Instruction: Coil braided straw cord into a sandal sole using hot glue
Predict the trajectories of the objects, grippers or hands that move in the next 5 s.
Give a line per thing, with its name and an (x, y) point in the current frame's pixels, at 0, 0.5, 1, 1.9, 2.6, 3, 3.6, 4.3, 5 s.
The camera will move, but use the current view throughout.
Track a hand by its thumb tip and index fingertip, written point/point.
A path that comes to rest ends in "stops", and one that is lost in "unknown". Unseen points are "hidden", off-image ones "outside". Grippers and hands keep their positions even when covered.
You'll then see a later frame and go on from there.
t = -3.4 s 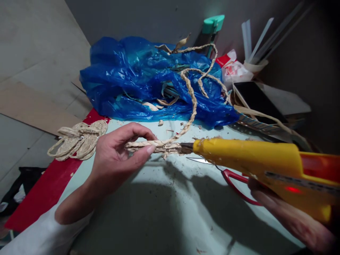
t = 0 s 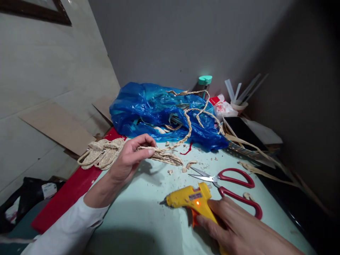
yellow hot glue gun: (198, 200) (201, 215) stops
coiled braided straw sole with trailing cord: (160, 155) (172, 177) (174, 176) (173, 172) (178, 173) (184, 177) (184, 178) (181, 178) (181, 184)
left hand: (156, 150)/(155, 148) (169, 172)/(166, 170) (171, 171)/(168, 170) (168, 165)/(167, 165) (175, 176)/(178, 155) (179, 182)/(184, 173) (180, 181)/(185, 177) (175, 180)/(178, 178) (175, 183)/(181, 181)
right hand: (194, 213)/(207, 226) (198, 176)/(188, 169) (206, 183)/(196, 178) (190, 189)/(189, 176) (196, 184)/(196, 184) (194, 184)/(190, 182) (193, 186)/(187, 182) (191, 187)/(187, 179) (184, 189)/(183, 182)

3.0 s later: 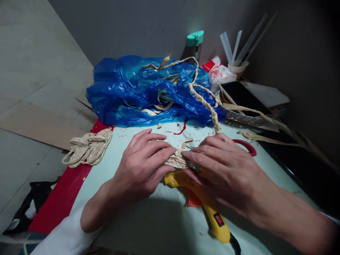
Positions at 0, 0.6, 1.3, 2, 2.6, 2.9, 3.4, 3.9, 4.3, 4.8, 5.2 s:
coiled braided straw sole with trailing cord: (176, 159) (177, 161) (175, 161) (174, 166) (176, 155) (177, 159) (176, 162) (176, 166) (175, 169) (174, 170) (173, 171)
left hand: (173, 165)/(176, 155) (172, 164)/(179, 159) (169, 164)/(172, 160) (169, 166)/(175, 164) (167, 159)/(172, 150) (168, 161)/(176, 152) (165, 163)/(174, 161) (169, 167)/(177, 164) (169, 170)/(175, 167) (169, 172)/(176, 171) (169, 172)/(175, 175)
right hand: (188, 166)/(184, 164) (188, 167)/(181, 164) (185, 168)/(181, 160) (178, 172)/(176, 164) (189, 163)/(185, 156) (189, 166)/(185, 158) (187, 172)/(182, 162) (184, 174)/(180, 165) (179, 176)/(177, 165) (178, 175)/(179, 170) (181, 176)/(178, 169)

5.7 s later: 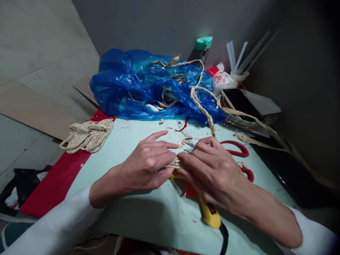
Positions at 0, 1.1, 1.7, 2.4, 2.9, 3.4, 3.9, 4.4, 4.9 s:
coiled braided straw sole with trailing cord: (175, 163) (177, 150) (177, 155) (177, 161) (177, 157) (178, 148) (177, 149) (190, 154) (183, 152)
left hand: (170, 163)/(174, 166) (172, 157)/(175, 145) (171, 159)/(176, 152) (174, 165)/(178, 164) (176, 164)/(186, 151) (172, 152)/(175, 141) (169, 151)/(172, 146) (182, 159)/(190, 140) (173, 156)/(180, 149)
right hand: (182, 168)/(178, 161) (188, 158)/(189, 154) (184, 164)/(185, 156) (186, 168)/(184, 166) (187, 165)/(188, 164) (194, 156)/(190, 153) (193, 157)/(192, 158) (189, 159)/(190, 146) (198, 158)/(194, 149)

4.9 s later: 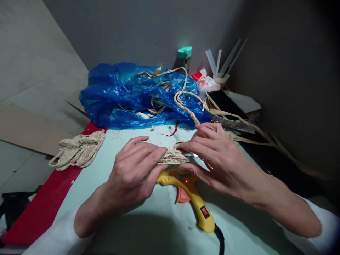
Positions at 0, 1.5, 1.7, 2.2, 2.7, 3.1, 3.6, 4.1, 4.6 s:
coiled braided straw sole with trailing cord: (170, 157) (169, 156) (167, 153) (176, 155) (193, 148) (189, 149) (176, 151) (156, 150) (147, 160)
left hand: (162, 162)/(167, 155) (165, 161)/(171, 148) (164, 157)/(167, 144) (181, 147)/(189, 143) (198, 129)/(205, 133) (187, 132)/(193, 135) (176, 126)/(177, 130) (147, 117)/(153, 124) (148, 127)/(149, 132)
right hand: (184, 163)/(180, 153) (195, 165)/(177, 158) (186, 158)/(176, 146) (199, 141)/(189, 139) (226, 128)/(212, 122) (214, 141)/(204, 120) (191, 136)/(176, 117) (159, 118)/(154, 114) (158, 127)/(143, 108)

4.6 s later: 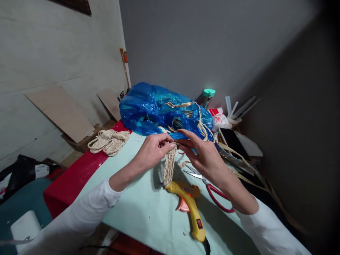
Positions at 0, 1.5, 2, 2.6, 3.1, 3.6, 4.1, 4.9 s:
coiled braided straw sole with trailing cord: (169, 166) (174, 160) (175, 157) (179, 155) (182, 152) (186, 148) (173, 157) (175, 163)
left hand: (176, 144)/(174, 147) (173, 146)/(172, 147) (174, 147)/(171, 147) (163, 136)/(164, 139) (169, 141)/(162, 148) (177, 143)/(176, 137) (178, 147)/(178, 149) (183, 156)/(182, 151)
right hand: (183, 146)/(176, 131) (174, 162)/(174, 156) (172, 163)/(174, 151) (180, 160)/(180, 159) (183, 157)/(183, 151) (185, 153)/(187, 145) (197, 150)/(190, 147) (218, 156)/(215, 145)

